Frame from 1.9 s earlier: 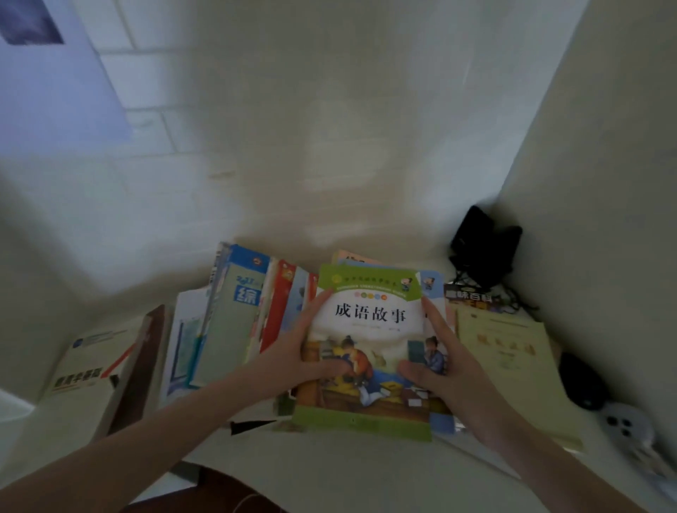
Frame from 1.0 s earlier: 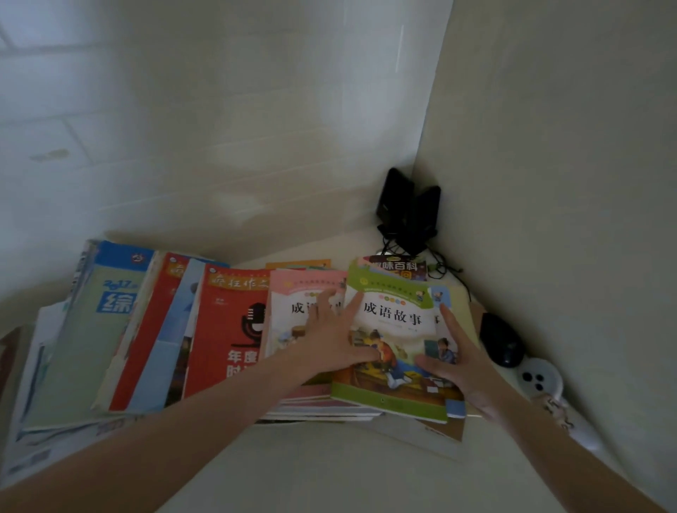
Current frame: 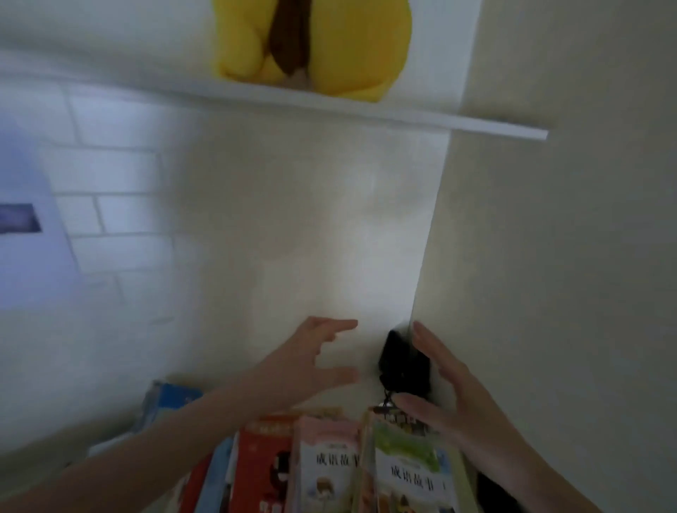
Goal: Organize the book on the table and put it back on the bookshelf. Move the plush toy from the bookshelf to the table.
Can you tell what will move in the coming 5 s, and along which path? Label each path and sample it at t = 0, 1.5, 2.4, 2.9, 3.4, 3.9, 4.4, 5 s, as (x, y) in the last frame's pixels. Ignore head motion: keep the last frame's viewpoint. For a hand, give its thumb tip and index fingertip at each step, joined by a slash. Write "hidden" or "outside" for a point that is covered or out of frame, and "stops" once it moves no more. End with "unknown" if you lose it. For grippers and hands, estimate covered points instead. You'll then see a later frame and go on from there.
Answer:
yellow plush dog: (307, 42) outside (398, 332) (378, 363) stops
left hand: (364, 371)/(364, 318) outside (360, 344)/(359, 346) (349, 363)/(325, 332) (253, 402)/(232, 362) (62, 452)/(39, 403) outside outside
right hand: (397, 400)/(413, 321) outside (399, 313)/(452, 281) (360, 369)/(406, 336) (345, 413)/(350, 379) (140, 426)/(174, 354) outside outside

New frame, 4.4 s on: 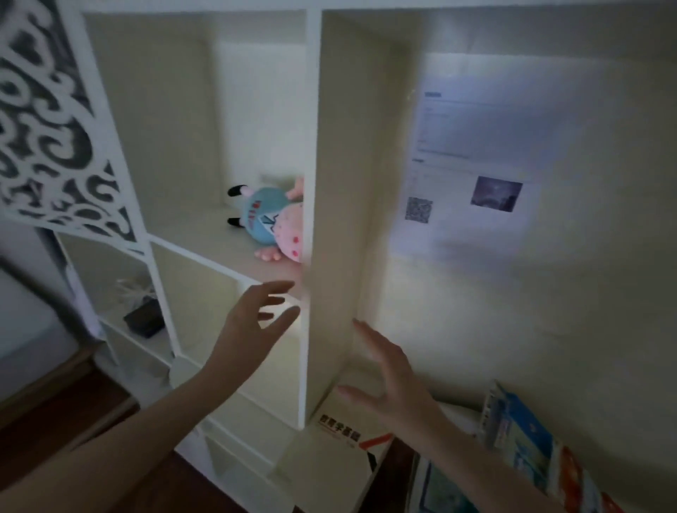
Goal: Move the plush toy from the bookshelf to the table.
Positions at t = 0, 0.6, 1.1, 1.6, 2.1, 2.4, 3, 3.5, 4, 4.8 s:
pink pig plush in blue shirt: (277, 222) (273, 218) (240, 214) (275, 281) outside outside outside outside stops
left hand: (295, 307)/(291, 280) (267, 247)/(258, 196) (227, 248)/(219, 183) (274, 352)/(265, 253) outside/(662, 432) outside outside outside outside outside
right hand: (330, 390)/(349, 315) (256, 242)/(276, 194) (239, 237)/(219, 206) (229, 303)/(321, 197) outside outside outside outside outside outside

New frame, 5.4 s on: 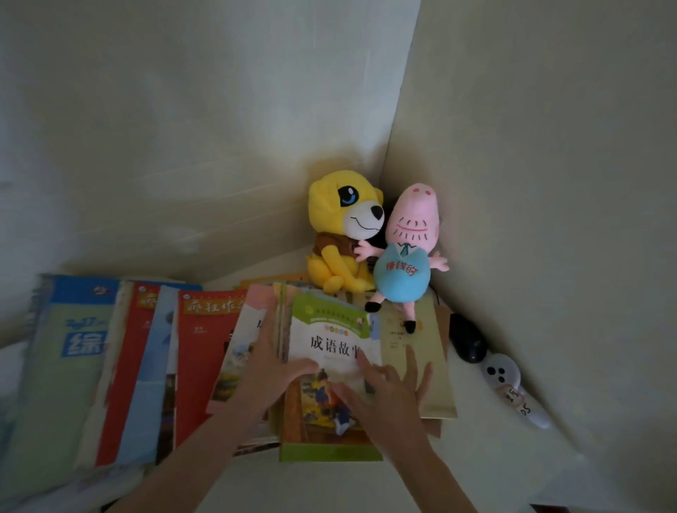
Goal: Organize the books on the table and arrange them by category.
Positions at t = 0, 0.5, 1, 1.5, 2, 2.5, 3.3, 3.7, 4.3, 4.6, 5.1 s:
stack of storybooks with green cover: (331, 376) (278, 365) (237, 369) (238, 375) (231, 380) (237, 377) (224, 297) (208, 285) (195, 279) (192, 281) (181, 281)
left hand: (322, 367)/(282, 293) (259, 354)/(233, 303) (213, 338)/(196, 314) (212, 341)/(202, 302) (226, 341)/(218, 320) (242, 338)/(213, 310) (211, 314)/(188, 240) (218, 288)/(158, 192) (218, 276)/(173, 202) (223, 286)/(152, 190) (199, 292)/(144, 205)
right hand: (336, 381)/(350, 349) (297, 383)/(344, 328) (276, 349)/(294, 337) (288, 308)/(290, 297) (274, 332)/(280, 325) (256, 352)/(298, 318) (247, 327)/(297, 267) (255, 296)/(331, 221) (241, 279)/(278, 213) (238, 292)/(304, 208) (230, 294)/(300, 211)

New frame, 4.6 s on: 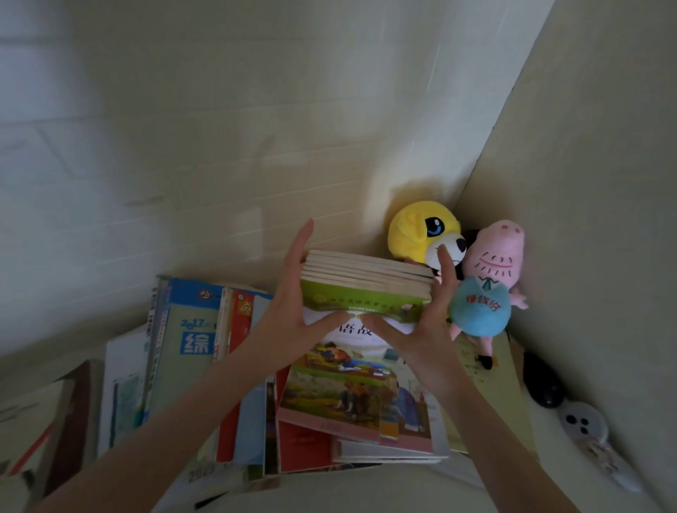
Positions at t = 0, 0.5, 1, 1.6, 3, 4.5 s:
stack of storybooks with green cover: (360, 309) (348, 307) (300, 312) (224, 322) (204, 271) (207, 293)
pink idiom storybook (成语故事): (338, 398) (338, 398) (338, 398) (338, 369) (255, 336) (199, 347)
left hand: (353, 311)/(312, 221) (327, 313)/(293, 231) (282, 321)/(230, 226) (209, 325)/(139, 230) (182, 315)/(155, 232) (204, 346)/(120, 235)
right hand: (364, 317)/(432, 244) (361, 319)/(430, 248) (321, 325)/(370, 255) (348, 343)/(379, 320) (285, 327)/(302, 283) (220, 334)/(306, 233)

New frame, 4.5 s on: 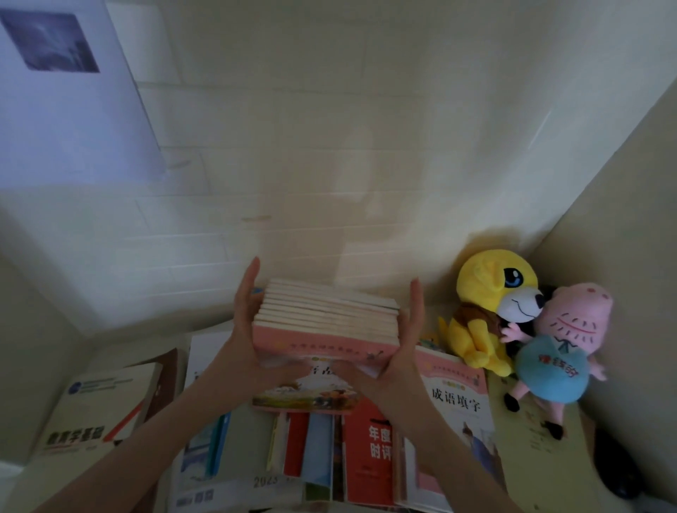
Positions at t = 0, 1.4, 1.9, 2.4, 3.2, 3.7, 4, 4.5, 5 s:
stack of storybooks with green cover: (326, 315) (348, 319) (347, 319) (340, 308) (338, 311) (340, 318) (341, 322) (343, 330) (343, 329)
pink idiom storybook (成语故事): (317, 365) (339, 368) (339, 369) (303, 347) hidden hidden hidden hidden hidden
pink idiom crossword book (成语填字): (455, 418) (458, 428) (491, 433) (366, 370) (330, 364) (332, 369) stops
left hand: (321, 364)/(264, 254) (335, 361)/(281, 251) (337, 362)/(289, 253) (332, 354)/(278, 249) (322, 365)/(277, 260) unknown
right hand: (331, 355)/(416, 274) (457, 428)/(478, 449) (511, 429)/(517, 408) (395, 373)/(405, 365) (345, 345)/(409, 276) unknown

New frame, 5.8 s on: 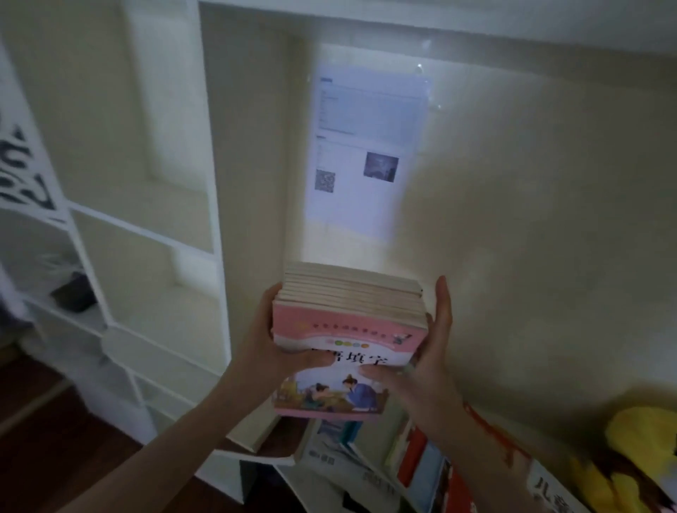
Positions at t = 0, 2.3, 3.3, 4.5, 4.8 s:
stack of storybooks with green cover: (347, 323) (100, 131) (91, 119) (95, 131) (95, 131)
pink idiom crossword book (成语填字): (341, 362) (136, 130) (125, 123) (129, 137) (129, 137)
left hand: (326, 363)/(303, 293) (131, 131)/(57, 95) (104, 138)/(72, 108) (104, 180)/(109, 149) (161, 212)/(168, 181)
right hand: (360, 364)/(437, 282) (130, 177)/(146, 152) (97, 142)/(141, 124) (104, 195)/(107, 140) (162, 232)/(183, 179)

